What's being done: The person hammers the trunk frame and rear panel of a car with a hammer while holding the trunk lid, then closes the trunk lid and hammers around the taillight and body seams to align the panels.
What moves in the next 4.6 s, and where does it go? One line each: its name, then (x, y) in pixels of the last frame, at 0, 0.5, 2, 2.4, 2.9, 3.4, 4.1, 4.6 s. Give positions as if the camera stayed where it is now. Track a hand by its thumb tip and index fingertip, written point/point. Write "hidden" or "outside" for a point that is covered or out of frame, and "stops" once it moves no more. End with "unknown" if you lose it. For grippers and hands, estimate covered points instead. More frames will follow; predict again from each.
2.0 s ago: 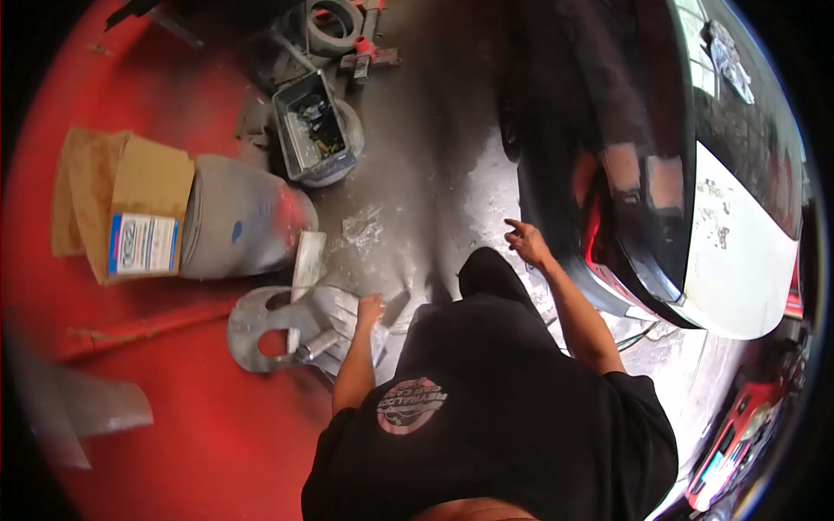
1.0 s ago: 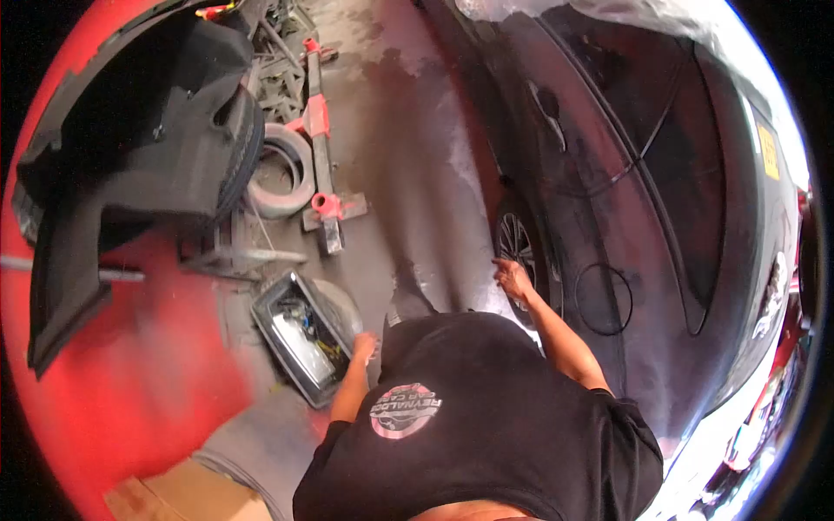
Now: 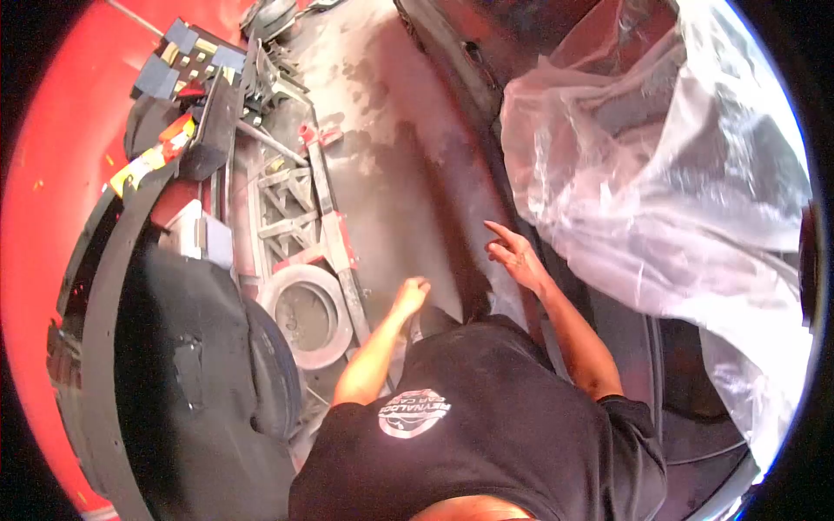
dark car front door: (502, 46) (502, 46) (326, 46) (302, 54) (293, 55) (286, 81) hidden hidden
left hand: (429, 285)/(426, 281) (490, 79)/(480, 54) (274, 112)/(280, 118) (263, 110)/(272, 115) (231, 108)/(246, 104) (303, 132)/(310, 129) (503, 87)/(500, 86) (510, 81)/(508, 79)
right hand: (490, 248)/(488, 225) (491, 164)/(496, 154) (551, 97)/(552, 72) (557, 100)/(554, 80) (562, 102)/(554, 80) (549, 69)/(555, 49) (531, 75)/(549, 64) (533, 80)/(549, 69)

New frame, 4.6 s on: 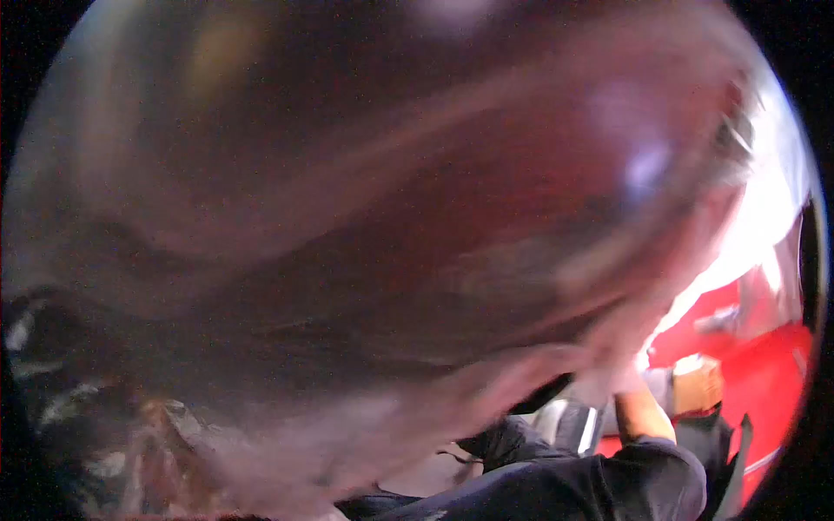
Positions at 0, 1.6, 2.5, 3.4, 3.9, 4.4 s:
left hand: (177, 339)/(170, 341) (579, 274)/(568, 277) unknown
right hand: (582, 359)/(592, 323) (684, 179)/(686, 167) (761, 205)/(757, 194) (756, 278)/(762, 267) (724, 288)/(730, 278) (631, 326)/(628, 324)

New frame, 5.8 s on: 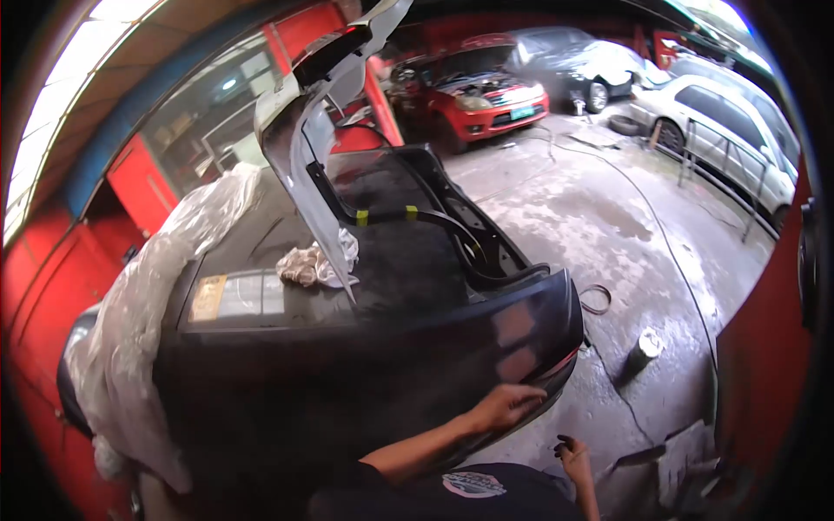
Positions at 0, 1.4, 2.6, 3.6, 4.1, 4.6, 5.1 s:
left hand: (536, 402)/(543, 394) (505, 286)/(504, 280) (532, 262)/(525, 261) (532, 254)/(526, 258) (522, 245)/(519, 252) (492, 212)/(482, 212) (482, 227)/(467, 226)
right hand: (564, 447)/(559, 439) (607, 329)/(599, 323) (628, 299)/(622, 300) (621, 284)/(616, 288) (579, 254)/(575, 258) (556, 245)/(556, 249) (510, 261)/(512, 262)

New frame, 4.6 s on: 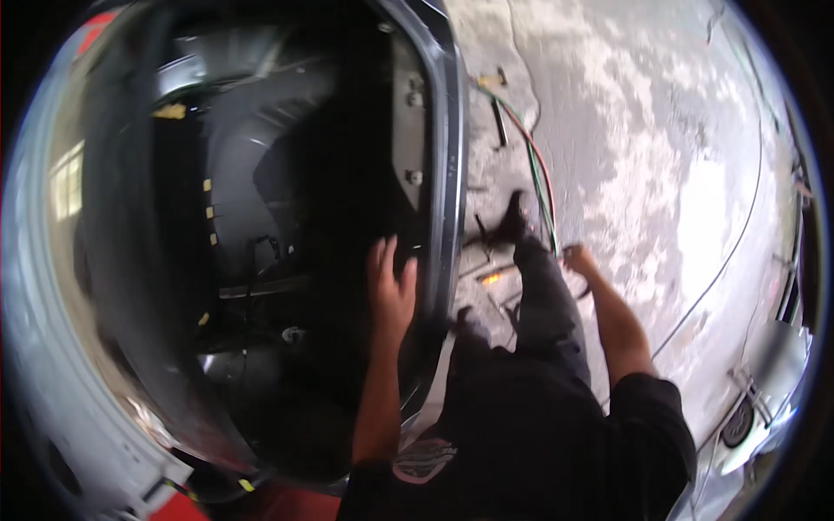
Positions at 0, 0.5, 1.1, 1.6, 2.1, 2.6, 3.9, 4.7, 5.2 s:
white trunk lid: (36, 287) (36, 287) (36, 287) (36, 287) (36, 287) (36, 287) (38, 389) hidden hidden
dark metal hammer: (500, 124) (500, 124) (517, 149) (566, 261) (547, 400) (552, 424) outside outside outside
left hand: (412, 265)/(393, 241) (421, 194)/(395, 166) (428, 187)/(397, 160) (453, 189)/(427, 149) (401, 449)/(401, 429) (284, 520)/(276, 512) outside outside outside
right hand: (563, 256)/(561, 253) (515, 147)/(517, 149) (513, 166)/(521, 166) (558, 256)/(550, 243) (544, 398)/(547, 376) (548, 425)/(554, 407) outside outside outside

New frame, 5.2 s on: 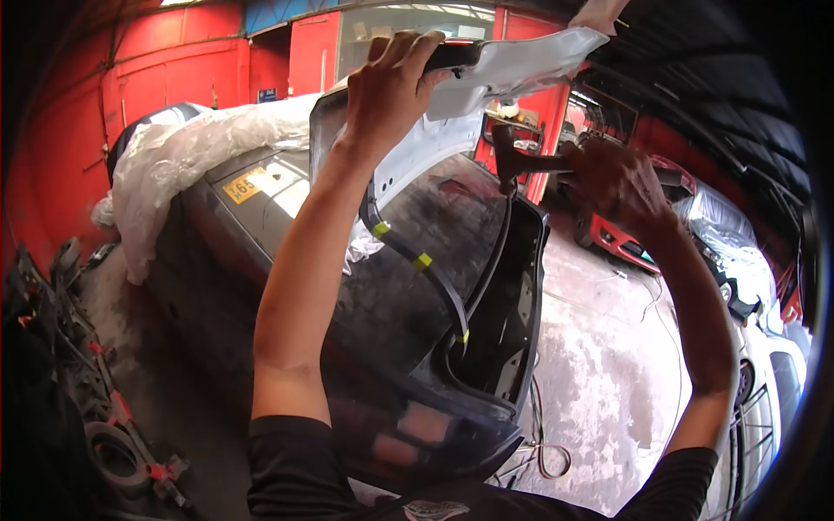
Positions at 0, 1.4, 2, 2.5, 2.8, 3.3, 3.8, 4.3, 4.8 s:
white trunk lid: (450, 98) (450, 99) (447, 100) (436, 106) (440, 97) (440, 97) (428, 105) (412, 116) (404, 114)
dark metal hammer: (550, 163) (570, 172) (572, 169) (565, 135) (576, 28) (578, 29) (588, 61) (583, 201) (549, 361)
left hand: (445, 73)/(439, 35) (427, 77)/(418, 36) (413, 90)/(415, 38) (408, 99)/(403, 91) (404, 81)/(423, 85) (410, 80)/(422, 89) (397, 91)/(392, 45) (393, 90)/(389, 46) (384, 92)/(378, 52)
right hand: (571, 177)/(569, 151) (592, 181)/(595, 161) (598, 175)/(595, 153) (581, 150)/(587, 130) (573, 49)/(581, 28) (573, 37)/(580, 28) (578, 41)/(571, 10) (583, 225)/(588, 196) (543, 353)/(538, 351)

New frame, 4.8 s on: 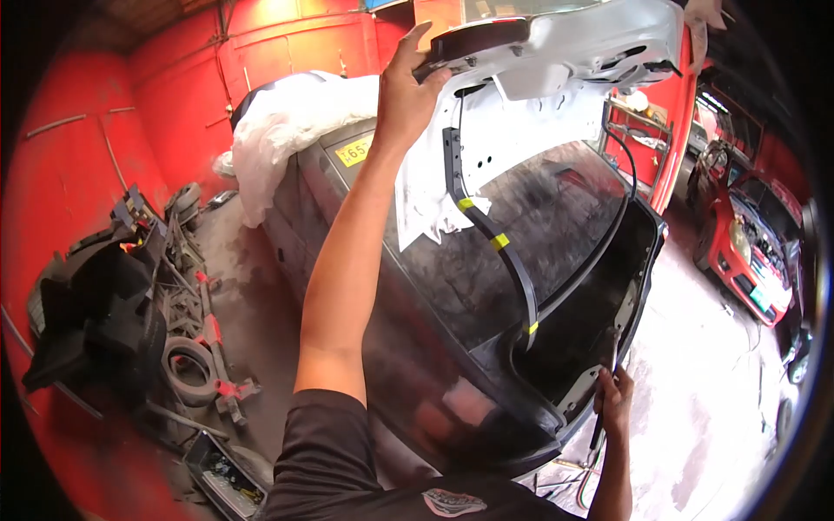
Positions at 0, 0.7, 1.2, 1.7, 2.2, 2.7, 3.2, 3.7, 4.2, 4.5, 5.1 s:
white trunk lid: (515, 94) (492, 89) (483, 84) (474, 85) (470, 89) (471, 86) (473, 86) (488, 86) (499, 89) (510, 90) (536, 103)
dark metal hammer: (607, 380) (590, 399) (587, 408) (586, 414) (577, 422) (576, 424) (576, 427) (574, 428) (574, 432) (570, 436) (570, 425)
left hand: (449, 72)/(439, 34) (448, 69)/(435, 32) (446, 68)/(433, 32) (440, 77)/(433, 55) (441, 71)/(431, 54) (441, 69)/(433, 55) (442, 67)/(432, 56) (446, 70)/(434, 53) (453, 69)/(433, 38) (458, 63)/(440, 27) (463, 63)/(447, 29)
right hand: (604, 370)/(601, 366) (586, 392)/(588, 384) (584, 398)/(588, 390) (582, 405)/(587, 396) (573, 413)/(579, 405) (572, 416)/(578, 408) (570, 418)/(577, 411) (570, 420)/(573, 414) (571, 421)/(573, 422) (570, 419)/(569, 420) (567, 421)/(567, 423)

